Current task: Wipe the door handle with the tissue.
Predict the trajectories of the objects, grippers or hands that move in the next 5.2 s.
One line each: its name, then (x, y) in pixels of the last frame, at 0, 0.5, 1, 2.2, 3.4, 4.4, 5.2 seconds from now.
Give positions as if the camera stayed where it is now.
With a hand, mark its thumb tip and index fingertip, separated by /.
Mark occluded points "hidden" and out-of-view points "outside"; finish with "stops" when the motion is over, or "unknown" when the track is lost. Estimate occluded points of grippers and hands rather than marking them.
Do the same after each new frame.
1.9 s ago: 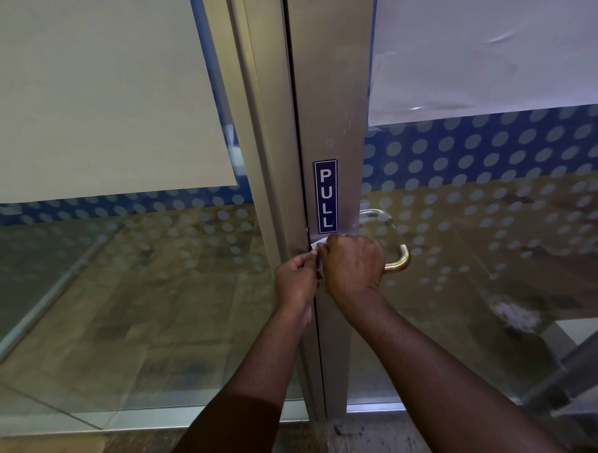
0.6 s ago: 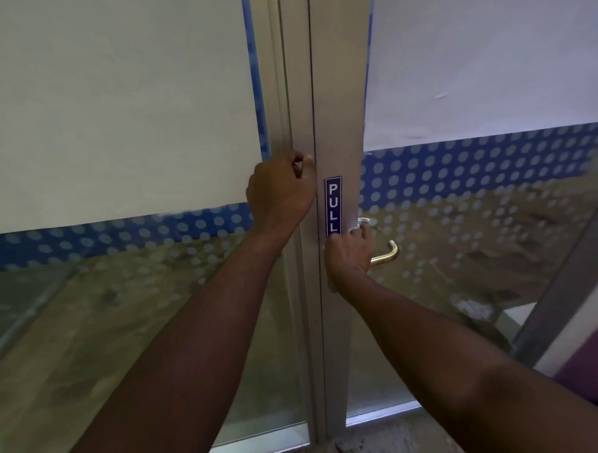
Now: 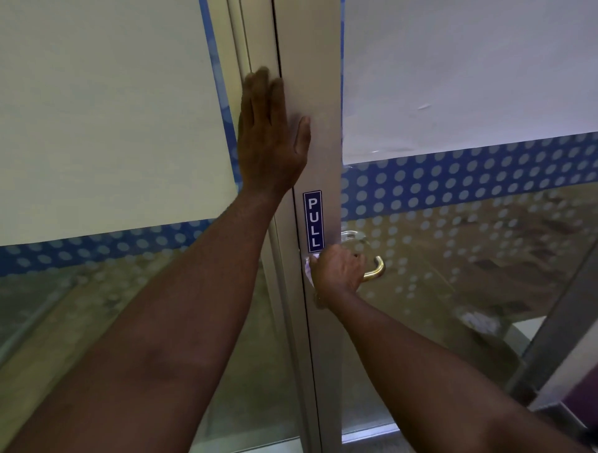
white tissue: (309, 265) (311, 257) (336, 264) (330, 263) (321, 266) (330, 274) (325, 266)
left hand: (303, 112)/(270, 80) (317, 113)/(274, 75) (316, 114)/(274, 79) stops
right hand: (315, 255)/(323, 263) (314, 260)/(319, 264) (317, 273)/(325, 270) (326, 295)/(340, 295) (323, 285)/(324, 292) (334, 290)/(327, 283) (322, 283)/(322, 256)

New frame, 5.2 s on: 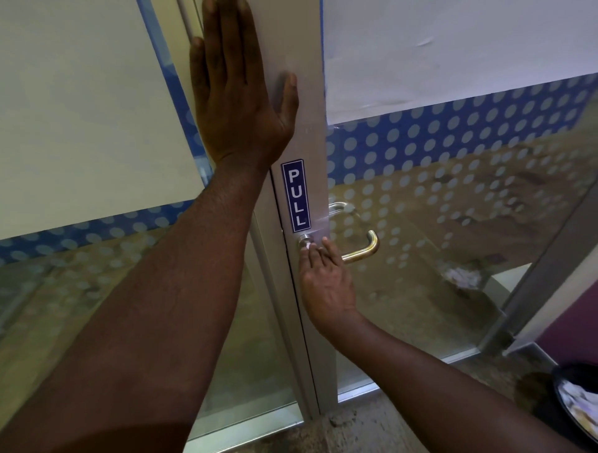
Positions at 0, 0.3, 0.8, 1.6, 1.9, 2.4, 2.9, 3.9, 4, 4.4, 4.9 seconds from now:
white tissue: (312, 247) (317, 254) (350, 247) (369, 241) (351, 249) (360, 246) (370, 235) (357, 239) (360, 237) (376, 239) (364, 257)
right hand: (311, 267)/(308, 235) (333, 278)/(323, 255) (368, 271)/(350, 247) (371, 269)/(352, 247) (351, 276)/(333, 256) (360, 268)/(339, 252) (379, 249)/(364, 246) (362, 232)/(354, 228) (362, 229)/(360, 226) (381, 256)/(371, 240) (361, 266)/(357, 259)

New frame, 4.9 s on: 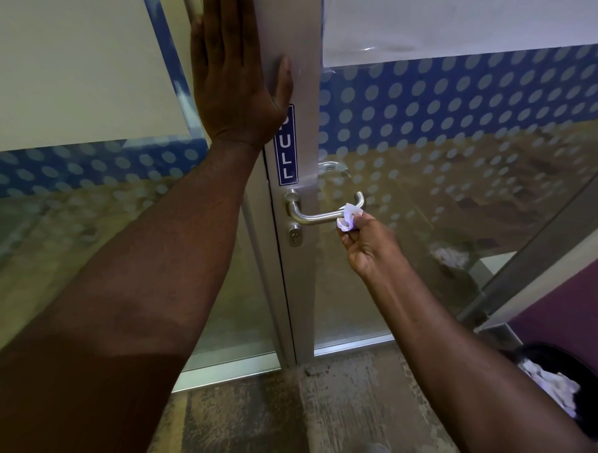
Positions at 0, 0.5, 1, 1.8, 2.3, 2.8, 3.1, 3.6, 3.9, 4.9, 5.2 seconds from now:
white tissue: (349, 218) (303, 227) (292, 224) (313, 226) (303, 205) (298, 220) (295, 219) (285, 231) (303, 218) (301, 185) (283, 190)
left hand: (282, 48)/(227, 2) (280, 50)/(227, 9) (285, 56)/(230, 16) (281, 51)/(223, 13) (278, 52)/(224, 12) (277, 54)/(224, 17) (278, 55)/(225, 16) (276, 51)/(223, 10) (278, 54)/(226, 13) (278, 55)/(228, 15) (277, 58)/(226, 21)
right hand: (343, 226)/(342, 219) (297, 236)/(307, 226) (286, 234)/(288, 215) (307, 222)/(312, 209) (297, 214)/(305, 197) (298, 221)/(300, 210) (293, 214)/(295, 201) (287, 230)/(284, 221) (300, 214)/(305, 202) (305, 200)/(305, 187) (291, 204)/(287, 195)

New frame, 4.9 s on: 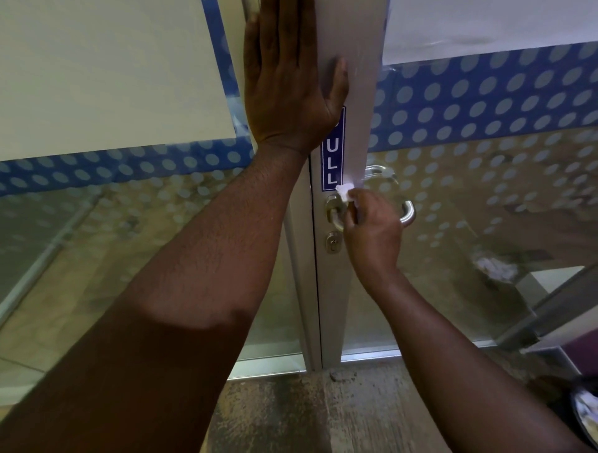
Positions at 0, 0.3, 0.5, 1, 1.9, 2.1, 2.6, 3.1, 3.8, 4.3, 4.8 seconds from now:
white tissue: (346, 192) (326, 196) (321, 203) (323, 213) (329, 258) (318, 236) (325, 228) (328, 229) (355, 226) (344, 235) (353, 237)
left hand: (332, 54)/(282, 12) (331, 56)/(279, 19) (330, 57)/(278, 20) (336, 56)/(285, 15) (339, 56)/(290, 15) (334, 54)/(282, 16) (333, 55)/(283, 16) (334, 53)/(285, 8) (336, 52)/(285, 10) (334, 47)/outside (336, 43)/outside
right hand: (350, 208)/(350, 194) (333, 211)/(330, 201) (325, 227)/(320, 212) (322, 233)/(328, 220) (342, 245)/(334, 245) (326, 237)/(322, 231) (327, 232)/(325, 219) (331, 232)/(329, 220) (369, 225)/(353, 213) (360, 228)/(346, 215) (367, 229)/(346, 218)

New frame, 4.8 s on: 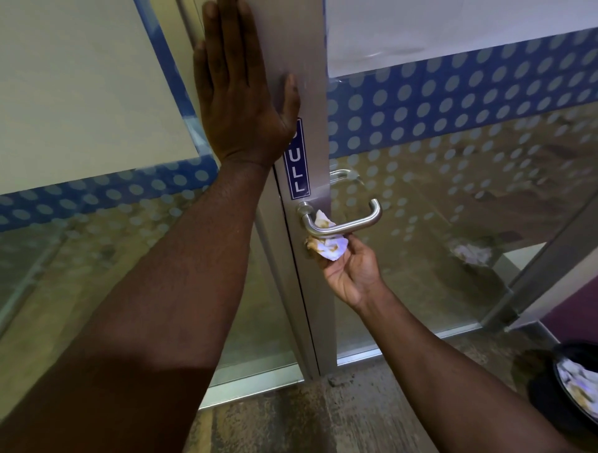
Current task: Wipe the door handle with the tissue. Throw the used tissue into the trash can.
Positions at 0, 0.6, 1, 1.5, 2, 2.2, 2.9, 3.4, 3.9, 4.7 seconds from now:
white tissue: (326, 240) (324, 244) (300, 238) (334, 249) (377, 218) (369, 204) (379, 307) (414, 374) (541, 412) outside
left hand: (282, 62)/(225, 19) (284, 64)/(225, 17) (284, 64)/(225, 21) (298, 72)/(229, 16) (280, 113)/(239, 54) (280, 113)/(240, 54) (332, 251)/(330, 226) (398, 347)/(401, 351) (527, 384)/(530, 388) outside
right hand: (339, 231)/(318, 223) (320, 238)/(323, 224) (298, 238)/(289, 225) (328, 247)/(328, 238) (385, 230)/(381, 215) (380, 208)/(375, 200) (377, 307)/(377, 289) (423, 362)/(421, 351) (554, 408)/(554, 395) outside

